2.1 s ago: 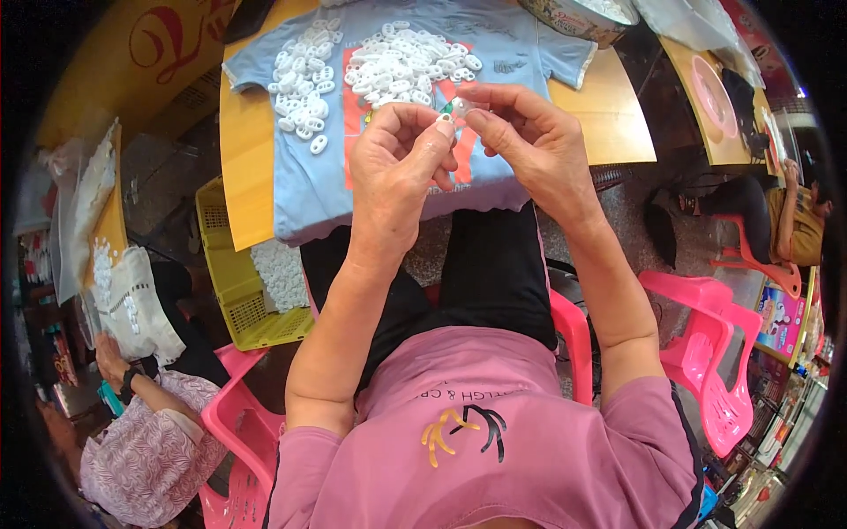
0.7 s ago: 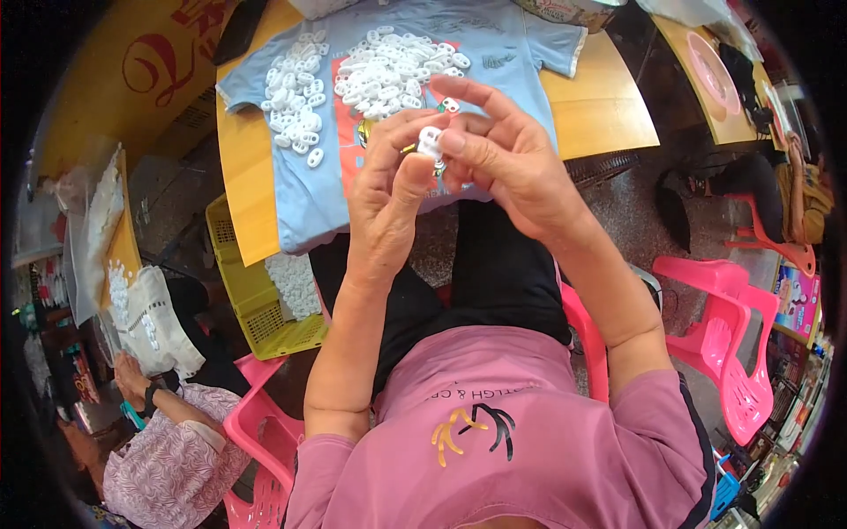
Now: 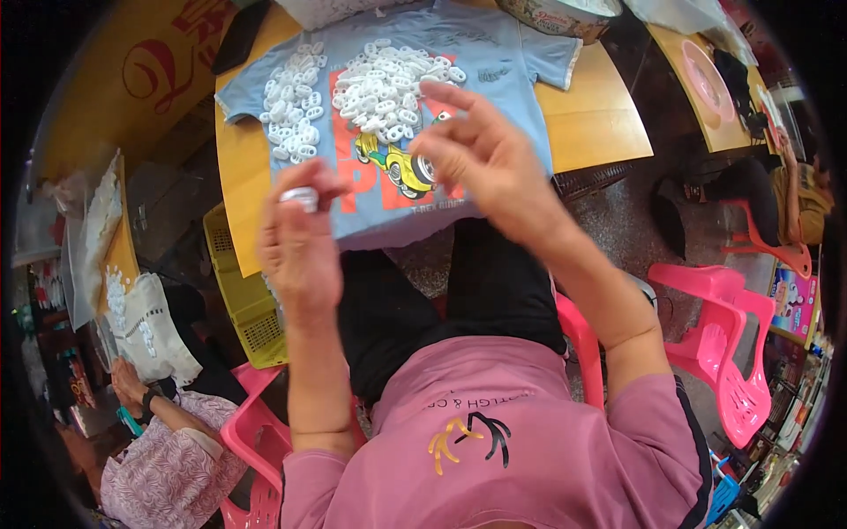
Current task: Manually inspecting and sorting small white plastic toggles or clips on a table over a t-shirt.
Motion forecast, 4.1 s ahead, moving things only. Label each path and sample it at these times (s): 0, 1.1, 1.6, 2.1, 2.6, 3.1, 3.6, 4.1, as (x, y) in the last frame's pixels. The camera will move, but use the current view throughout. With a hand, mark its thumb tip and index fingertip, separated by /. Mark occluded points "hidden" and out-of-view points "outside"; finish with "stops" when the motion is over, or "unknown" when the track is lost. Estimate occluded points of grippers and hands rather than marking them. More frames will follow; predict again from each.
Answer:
white plastic toggle insert: (443, 116) hidden (471, 164) (449, 130) (447, 131) (439, 137) stops
left hand: (289, 206)/(316, 164) (385, 198)/(393, 176) (457, 179)/(461, 162) (445, 137)/(446, 137) (445, 134)/(447, 136) (442, 142)/(442, 140) (444, 142)/(445, 141) (432, 139)/(433, 140)
right hand: (433, 145)/(426, 100) (450, 147)/(445, 155) (511, 138)/(505, 136) (514, 114)/(517, 106) (488, 112)/(476, 104) (475, 123)/(456, 123) (469, 125)/(457, 125) (466, 130)/(456, 124)

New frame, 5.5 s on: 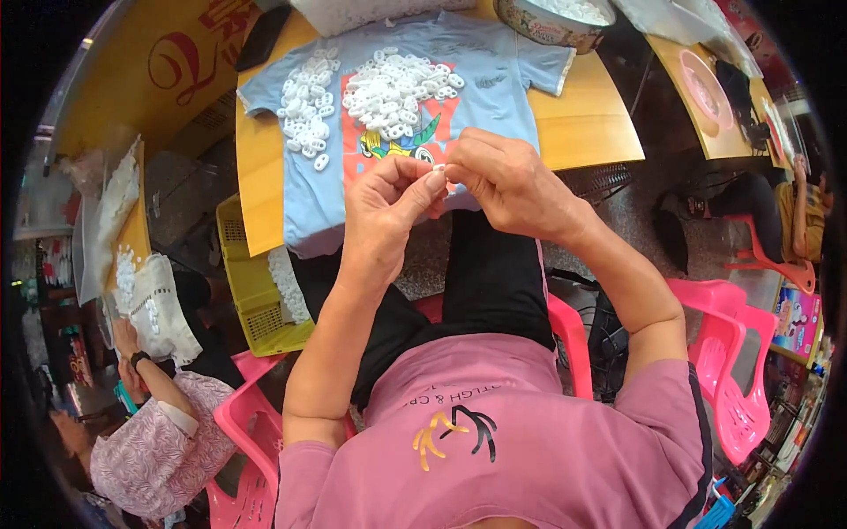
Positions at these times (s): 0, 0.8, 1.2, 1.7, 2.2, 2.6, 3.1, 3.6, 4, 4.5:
white plastic toggle insert: (438, 168) (433, 152) (423, 147) (410, 135) (417, 136) (421, 130) (415, 125) (410, 120) (427, 116) (422, 115)
white plastic toggle shell: (455, 81) (455, 81) (456, 81) (456, 86) (444, 103) (451, 103) (435, 112) (442, 105) (453, 109) (457, 115)
left hand: (440, 173)/(437, 175) (433, 158)/(432, 158) (419, 151)/(421, 152) (409, 142)/(412, 139) (415, 146)/(413, 136) (420, 141)/(420, 131) (407, 130)/(410, 123) (404, 126)/(408, 123) (420, 122)/(422, 121) (415, 119)/(420, 115)
right hand: (456, 172)/(462, 169) (453, 147)/(458, 147) (463, 79)/(468, 72) (461, 88)/(455, 83) (459, 102)/(442, 99) (460, 112)/(448, 97) (446, 124)/(443, 99) (458, 112)/(440, 105) (473, 115)/(452, 103) (475, 118)/(457, 105)

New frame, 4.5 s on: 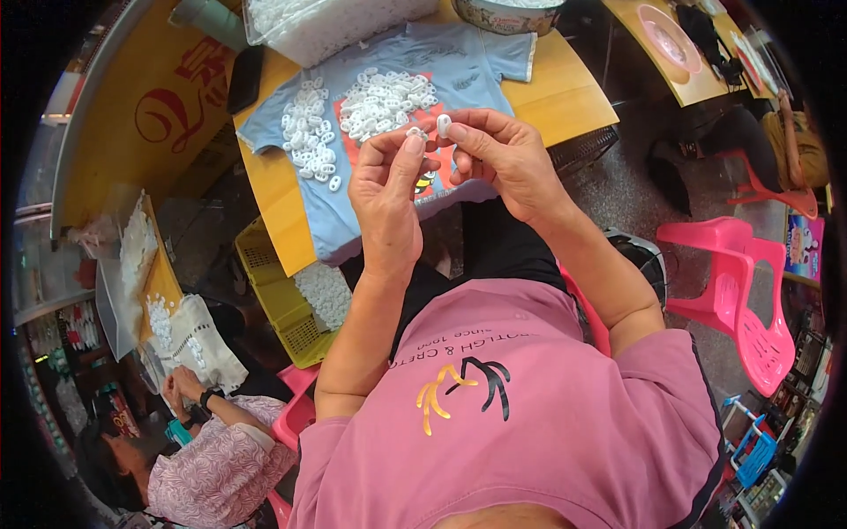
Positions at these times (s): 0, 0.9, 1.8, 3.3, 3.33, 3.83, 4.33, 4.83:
white plastic toggle shell: (443, 126) (441, 130) (438, 129) (409, 161) (407, 164) (314, 228) (264, 269) hidden
left hand: (411, 138)/(413, 133) (426, 148)/(421, 141) (426, 146)/(423, 142) (411, 163)/(426, 148) (409, 168)/(430, 151) (383, 190)/(409, 170) (270, 269)/(268, 254) (311, 285)/(304, 277)
right hand: (459, 127)/(442, 117) (461, 129)/(446, 119) (456, 134)/(446, 120) (432, 152)/(417, 118) (427, 157)/(414, 121) (398, 182)/(387, 133) (477, 107)/(474, 101) (483, 68)/(484, 64)

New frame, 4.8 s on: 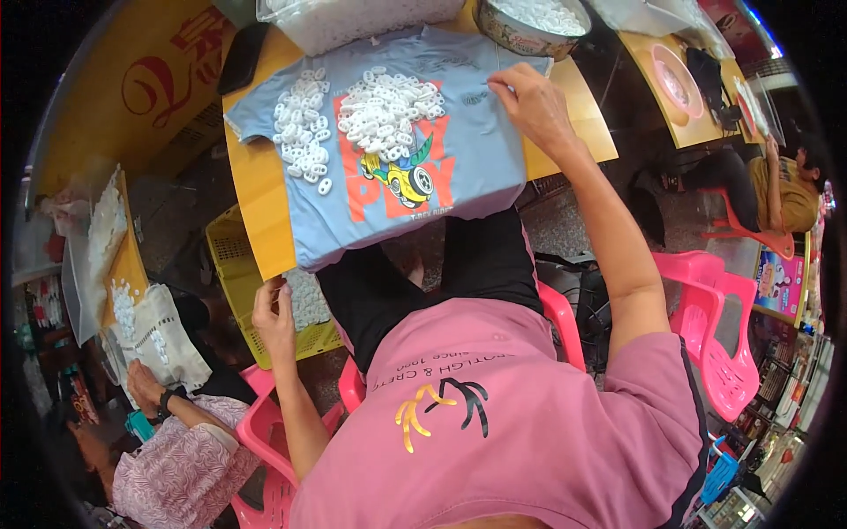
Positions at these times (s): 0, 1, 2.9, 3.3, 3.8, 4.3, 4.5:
left hand: (285, 288)/(277, 279) (396, 159)/(400, 149) (412, 137)/(421, 123) (414, 133)/(421, 124) (415, 142)/(420, 133) (419, 145)/(425, 132) (438, 138)/(440, 124)
right hand: (494, 86)/(496, 81) (471, 106)/(466, 96) (478, 112)/(473, 114) (480, 110)/(473, 107) (481, 111)/(474, 107) (479, 111)/(472, 99) (475, 112)/(469, 95)

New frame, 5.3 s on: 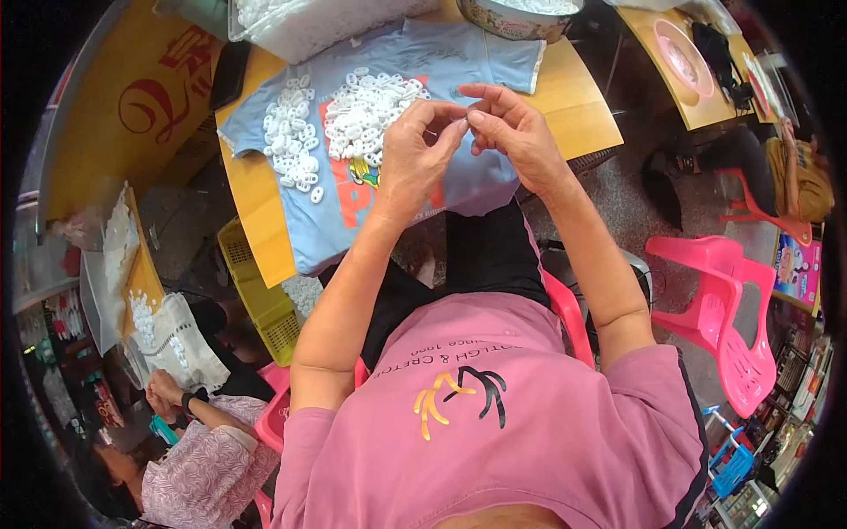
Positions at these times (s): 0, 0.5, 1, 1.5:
left hand: (464, 123)/(461, 117) (459, 123)/(455, 119) (454, 123)/(451, 119) (405, 135)/(405, 122)
right hand: (475, 114)/(461, 93) (471, 116)/(466, 111) (479, 107)/(468, 97) (475, 127)/(476, 120)

